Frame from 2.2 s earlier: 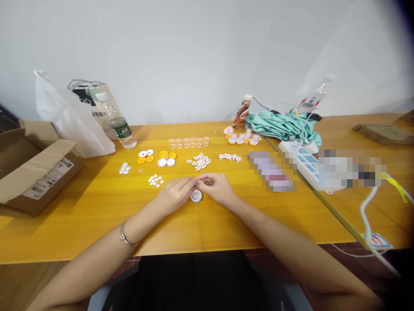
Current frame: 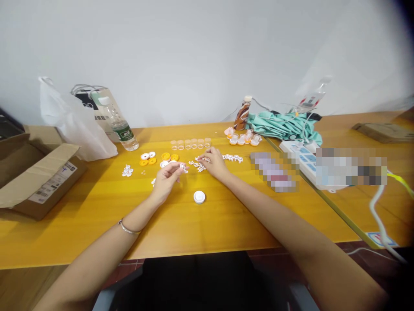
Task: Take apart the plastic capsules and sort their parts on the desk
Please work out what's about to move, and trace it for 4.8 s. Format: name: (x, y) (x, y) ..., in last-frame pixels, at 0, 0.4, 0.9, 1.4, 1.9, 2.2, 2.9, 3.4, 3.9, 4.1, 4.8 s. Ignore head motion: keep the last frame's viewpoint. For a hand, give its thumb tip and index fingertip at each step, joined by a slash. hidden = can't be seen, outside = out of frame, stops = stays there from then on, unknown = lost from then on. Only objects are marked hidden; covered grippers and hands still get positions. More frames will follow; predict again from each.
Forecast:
white round cap: (199, 197) (199, 197) (199, 197) (199, 197) (199, 197) (199, 197) (199, 195) (189, 175) (162, 162) (163, 162) hidden
small white plastic core: (182, 167) (182, 166) (191, 174) (236, 155) (229, 160) (228, 164) stops
left hand: (183, 168)/(184, 165) (184, 169)/(186, 166) (191, 178)/(192, 172) (183, 176)/(180, 171) (189, 180)/(188, 176) (191, 182)/(192, 179) (199, 201)/(200, 192) (188, 179)/(187, 172) (165, 165)/(162, 161) (164, 165)/(162, 161) (176, 169)/(175, 161)
right hand: (199, 160)/(198, 159) (197, 161)/(197, 159) (192, 178)/(193, 171) (234, 152)/(238, 154) (229, 160)/(231, 161) (226, 154)/(228, 159) (199, 202)/(200, 192) stops

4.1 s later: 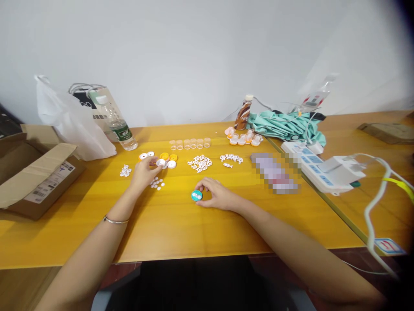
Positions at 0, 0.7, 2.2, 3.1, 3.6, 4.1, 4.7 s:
left hand: (162, 165)/(160, 161) (174, 170)/(173, 162) (190, 191)/(190, 191) (165, 179)/(169, 181) (184, 184)/(187, 184) (197, 197)/(199, 198) (198, 198)/(198, 197)

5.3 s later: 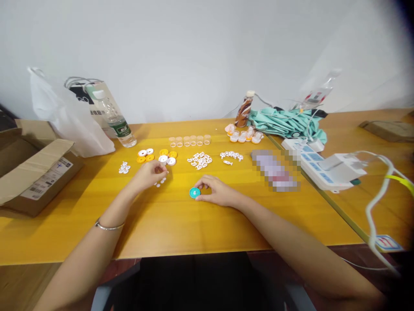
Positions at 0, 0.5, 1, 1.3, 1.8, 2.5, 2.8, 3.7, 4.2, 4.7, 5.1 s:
teal plastic disc: (195, 193) (195, 193) (195, 193) (196, 192) (170, 159) (141, 158) stops
left hand: (168, 172)/(166, 172) (163, 174)/(162, 174) (189, 196)/(192, 185) (195, 198)/(197, 190) (170, 163)/(167, 157) (145, 160)/(139, 159) (153, 155)/(149, 151) (195, 194)/(199, 193) (163, 165)/(166, 165) (130, 162)/(130, 163) (136, 156)/(135, 154)
right hand: (197, 199)/(196, 190) (197, 199)/(196, 190) (197, 199)/(197, 189) (196, 205)/(198, 188) (197, 206)/(199, 187) (197, 204)/(199, 188) (197, 204)/(199, 188) (233, 134)/(239, 131) unknown

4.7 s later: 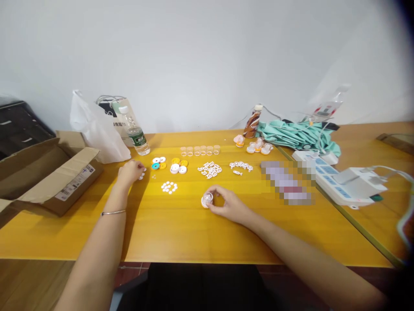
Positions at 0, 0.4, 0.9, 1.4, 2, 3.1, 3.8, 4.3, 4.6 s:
clear capsule cover: (208, 198) (208, 197) (210, 195) (208, 193) (208, 195) (209, 196) (209, 196) (209, 195) (208, 186)
left hand: (145, 169)/(144, 170) (151, 163)/(149, 162) (208, 202)/(217, 190) (212, 199)/(208, 192) (210, 203)/(214, 184) (211, 208)/(218, 188) (211, 204)/(215, 185) (212, 206)/(216, 186) (203, 188)/(206, 177)

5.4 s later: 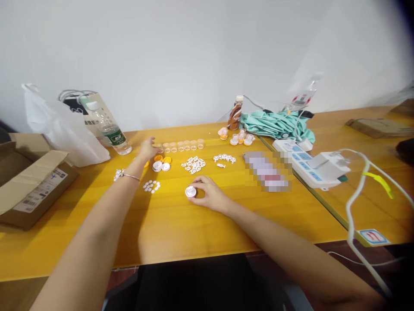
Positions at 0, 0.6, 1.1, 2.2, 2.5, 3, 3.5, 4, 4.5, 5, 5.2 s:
white round capsule base: (191, 193) (191, 193) (190, 194) (188, 202) stops
small white plastic core: (190, 189) (190, 188) (187, 185) (191, 189) (191, 189) (192, 190) (193, 191) (186, 183) (177, 176) (179, 177) (181, 177)
small white plastic ring: hidden hidden hidden hidden hidden hidden (195, 191) (191, 184) (201, 177) (206, 171) (204, 170)
left hand: (161, 150)/(155, 138) (191, 193)/(195, 189) (187, 190)/(192, 184) (191, 196)/(193, 186) (189, 194)/(194, 185) (188, 193)/(193, 185) (189, 195)/(196, 189) (186, 187)/(189, 179) (180, 182)/(181, 176) stops
right hand: (190, 199)/(188, 189) (188, 199)/(188, 191) (188, 200)/(187, 192) (192, 191)/(190, 190) (193, 186)/(190, 187) (192, 189)/(188, 188) (193, 190)/(189, 190) (194, 182)/(194, 185) (200, 176)/(202, 183) (206, 169)/(208, 169) (202, 169)/(206, 168)

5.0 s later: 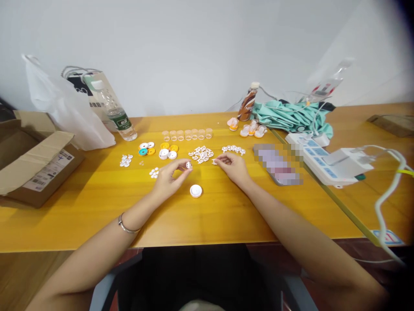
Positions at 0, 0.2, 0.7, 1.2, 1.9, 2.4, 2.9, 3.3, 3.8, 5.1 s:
small white plastic core: (188, 165) (190, 165) (190, 167) (192, 169) (195, 172) (197, 177) (197, 177) (195, 171) (194, 171) (192, 169)
small white plastic ring: hidden hidden hidden hidden hidden (199, 178) (199, 178) (200, 172) (199, 174) (205, 157)
left hand: (190, 171)/(191, 163) (191, 172)/(192, 163) (192, 172)/(194, 164) (193, 172)/(194, 163) (195, 177)/(198, 168) (194, 181)/(200, 173) (195, 182)/(201, 174) (194, 177)/(197, 169) (195, 176)/(196, 169) (193, 172)/(192, 167)
right hand: (215, 159)/(217, 160) (211, 159)/(214, 159) (209, 154)/(215, 156) (195, 174)/(194, 173) (199, 173)/(196, 170) (197, 177)/(195, 177) (198, 177)/(195, 176) (199, 169)/(199, 172) (198, 171)/(200, 173) (206, 156)/(207, 156)

